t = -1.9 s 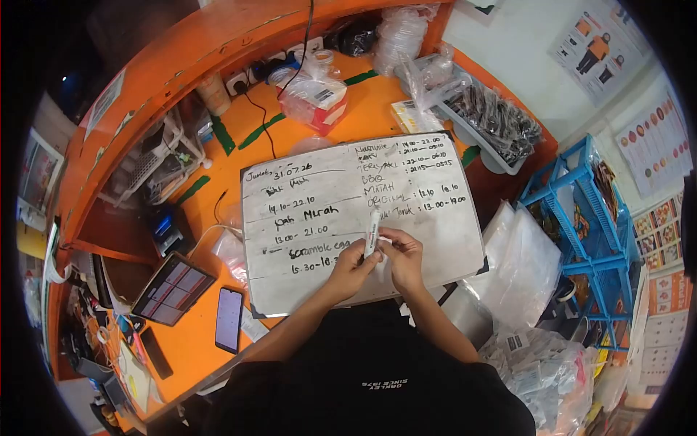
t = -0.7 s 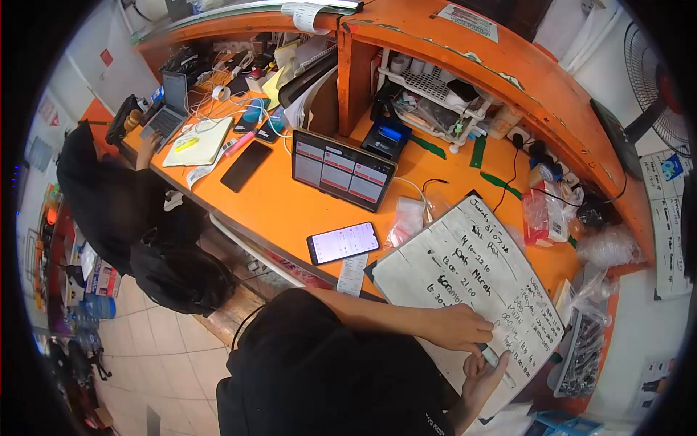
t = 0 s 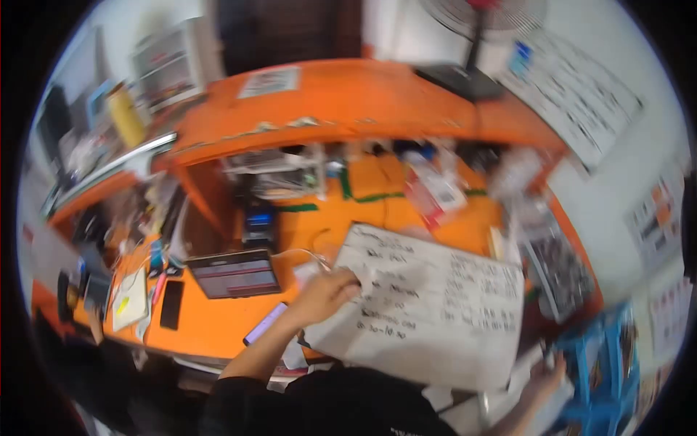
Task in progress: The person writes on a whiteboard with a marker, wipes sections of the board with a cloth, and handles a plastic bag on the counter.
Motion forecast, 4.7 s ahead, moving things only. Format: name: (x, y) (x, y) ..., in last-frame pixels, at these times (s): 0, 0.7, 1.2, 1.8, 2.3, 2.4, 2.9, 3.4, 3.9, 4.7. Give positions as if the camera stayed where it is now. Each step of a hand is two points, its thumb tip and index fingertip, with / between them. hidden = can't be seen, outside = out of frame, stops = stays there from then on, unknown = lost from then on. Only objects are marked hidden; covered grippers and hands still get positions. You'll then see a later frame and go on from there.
white marker pen: (548, 358) (516, 307) (512, 301) (512, 301) (507, 300) (506, 301) (504, 302) (503, 302) (507, 303) (512, 304)
black marker cap: (404, 207) (379, 89) stops
left hand: (358, 289)/(353, 283) (391, 89)/(374, 89) stops
right hand: (561, 353)/(555, 344) (502, 299)/(506, 293) (496, 296)/(499, 293) (496, 297)/(497, 294) (493, 298)/(497, 294) (492, 298)/(497, 294) (491, 299)/(495, 295) (491, 300)/(495, 297) (495, 298)/(500, 296) (498, 299)/(502, 298)

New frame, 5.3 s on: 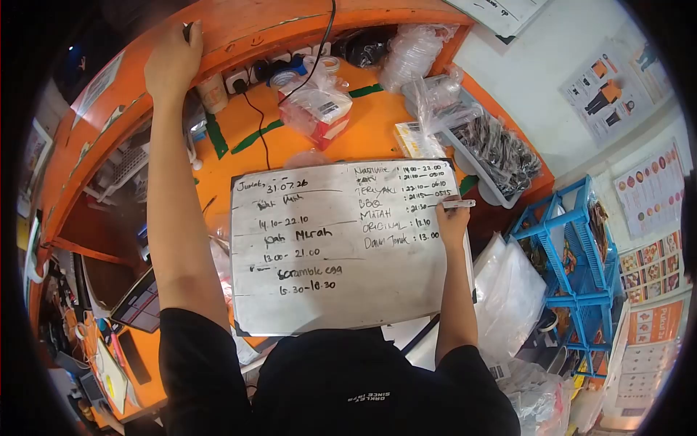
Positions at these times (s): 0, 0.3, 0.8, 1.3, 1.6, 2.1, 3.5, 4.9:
white marker pen: (457, 204) (448, 208) (466, 204) (468, 202) (466, 202) (466, 201) (470, 201) (424, 288)
black marker cap: (187, 32) (187, 32) (187, 32) (186, 31) (186, 33) (186, 31) (186, 32) (355, 278)
left hand: (198, 21)/(182, 30) (199, 19)/(183, 27) (200, 19)/(184, 28) (197, 21)/(184, 28) (198, 20)/(184, 29) (197, 20)/(184, 29) (198, 20)/(185, 29) (362, 285)/(360, 273)
right hand: (440, 202)/(445, 200) (426, 209)/(431, 205) (444, 201)/(449, 198) (448, 201)/(452, 198) (446, 202)/(451, 198) (446, 202)/(451, 198) (451, 199)/(457, 197) (437, 267)/(398, 268)

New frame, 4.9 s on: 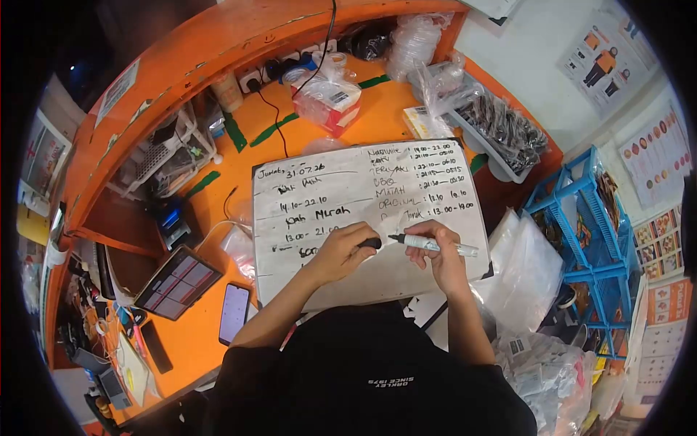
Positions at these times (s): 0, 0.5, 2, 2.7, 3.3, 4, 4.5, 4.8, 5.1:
white marker pen: (436, 245) (419, 279) (439, 365) (381, 217) (372, 223) (371, 229) (372, 230) (380, 234) (379, 234)
black marker cap: (371, 243) (380, 283) (384, 369) (357, 254) (360, 258) (350, 259) stops
white wiping tissue: hidden hidden (422, 246) (384, 273) (385, 271) (471, 191) (467, 186) (447, 191) hidden
left hand: (378, 249)/(376, 239) (386, 287)/(386, 281) (382, 377)/(409, 366) (375, 265)/(364, 250) (387, 261)/(377, 256) (368, 259)/(357, 263) stops
right hand: (446, 223)/(411, 229) (397, 265)/(389, 272) (440, 237)/(434, 225) (395, 247)/(394, 241) (393, 252)/(390, 253) (475, 190)/(472, 188) (472, 185)/(470, 184) (448, 193)/(443, 189) (441, 195)/(434, 193)

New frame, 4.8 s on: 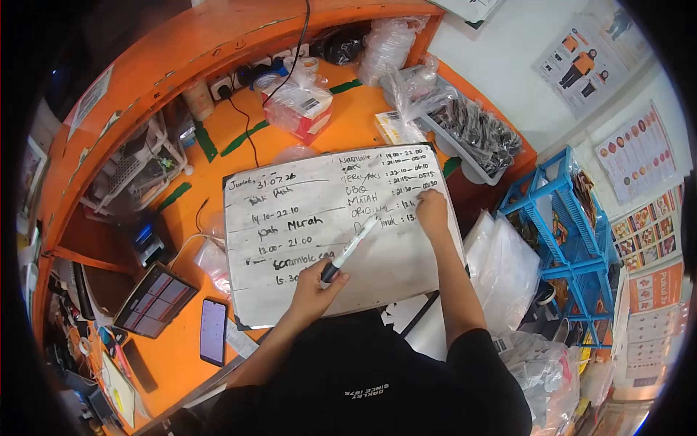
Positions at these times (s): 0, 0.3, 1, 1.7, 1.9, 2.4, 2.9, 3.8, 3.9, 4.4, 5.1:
white marker pen: (354, 244) (353, 245) (356, 249) (359, 251) (362, 251) (366, 254) (371, 256) (349, 255) (351, 250) (318, 226) (351, 242)
black marker cap: (329, 272) (328, 273) (331, 274) (331, 274) (334, 274) (336, 276) (340, 277) (326, 277) (327, 276) (311, 264) (337, 276)
white wiping tissue: (420, 196) hidden hidden hidden hidden hidden hidden hidden hidden (393, 258) (357, 261)
left hand: (347, 273)/(336, 276) (346, 275)/(333, 279) (348, 276)/(337, 277) (347, 275)/(334, 277) (351, 277)/(338, 279) (353, 279)/(339, 279) (352, 281)/(343, 281) (345, 279)/(333, 280) (341, 276)/(330, 281) (306, 256)/(322, 264) (330, 268)/(345, 279)
right hand: (421, 198)/(417, 195) (414, 201)/(408, 199) (438, 226)/(435, 209) (417, 226)/(414, 208) (411, 213)/(407, 192) (408, 215)/(404, 194) (408, 214)/(405, 194) (445, 223)/(443, 204) (427, 233)/(423, 213) (395, 266)/(386, 251) (361, 260)/(351, 248)

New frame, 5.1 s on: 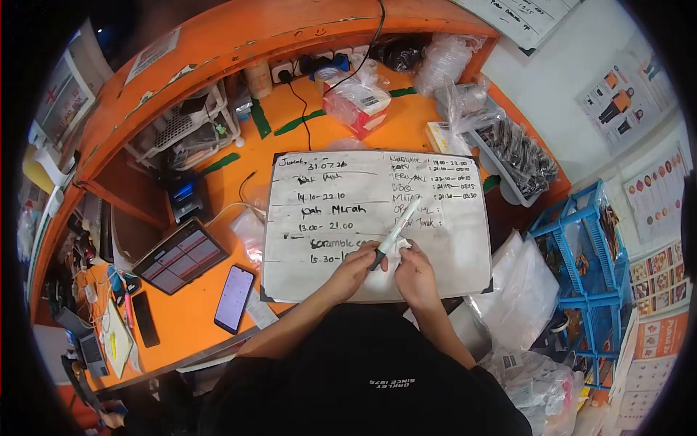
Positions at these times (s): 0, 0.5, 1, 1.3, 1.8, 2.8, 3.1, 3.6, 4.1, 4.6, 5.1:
white marker pen: (396, 230) (384, 220) (370, 214) (422, 273) (489, 234) (462, 211) (466, 212) stops
black marker cap: (377, 259) (372, 256) (367, 251) (386, 277) (316, 242) (335, 288) (336, 288) (335, 288) (338, 282) (411, 289) (411, 285)
white wiping tissue: (399, 249) (387, 275) (373, 276) (350, 273) (315, 268) hidden hidden hidden hidden hidden hidden
left hand: (372, 250)/(384, 264) (366, 248)/(383, 256) (365, 244)/(382, 254) (387, 282)/(385, 275) (314, 242)/(311, 251) (342, 288)/(336, 286) (343, 287)/(336, 285) (343, 287)/(336, 285) (346, 281)/(340, 280) (413, 291)/(408, 284) (414, 290)/(408, 282)
right hand: (403, 247)/(395, 235) (402, 255)/(401, 241) (385, 262)/(396, 251) (388, 281)/(392, 273) (474, 211)/(472, 219) (447, 198)/(453, 207) (453, 196)/(458, 206) stops

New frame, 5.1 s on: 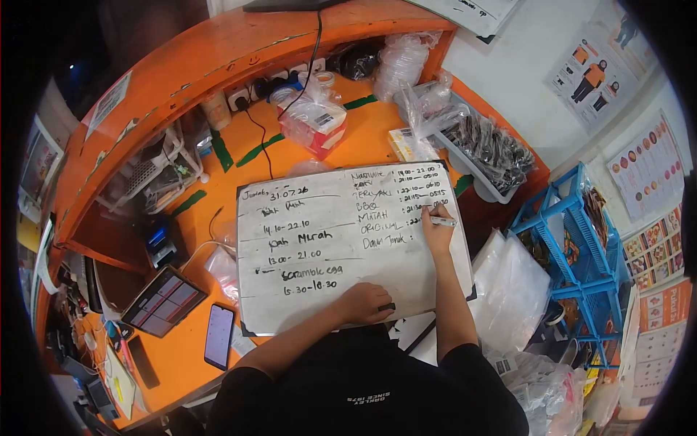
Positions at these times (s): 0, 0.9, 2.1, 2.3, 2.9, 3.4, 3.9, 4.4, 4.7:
white marker pen: (442, 221) (446, 220) (436, 217) (435, 219) (460, 211) (448, 236) (420, 258) (350, 207) (367, 218)
black marker cap: (387, 306) hidden (385, 307) (385, 307) (386, 306) (371, 256) (382, 271) (354, 247) (361, 256)
white wiping tissue: hidden hidden hidden hidden hidden (369, 281) (401, 261) (430, 242) (446, 231)
right hand: (425, 205)/(432, 217) (431, 204)/(436, 216) (441, 210)/(446, 213) (440, 211)/(448, 210) (444, 205)/(445, 209) (448, 219)/(430, 218) (394, 250)/(392, 264) (371, 266)/(376, 252) (439, 231)/(439, 226)

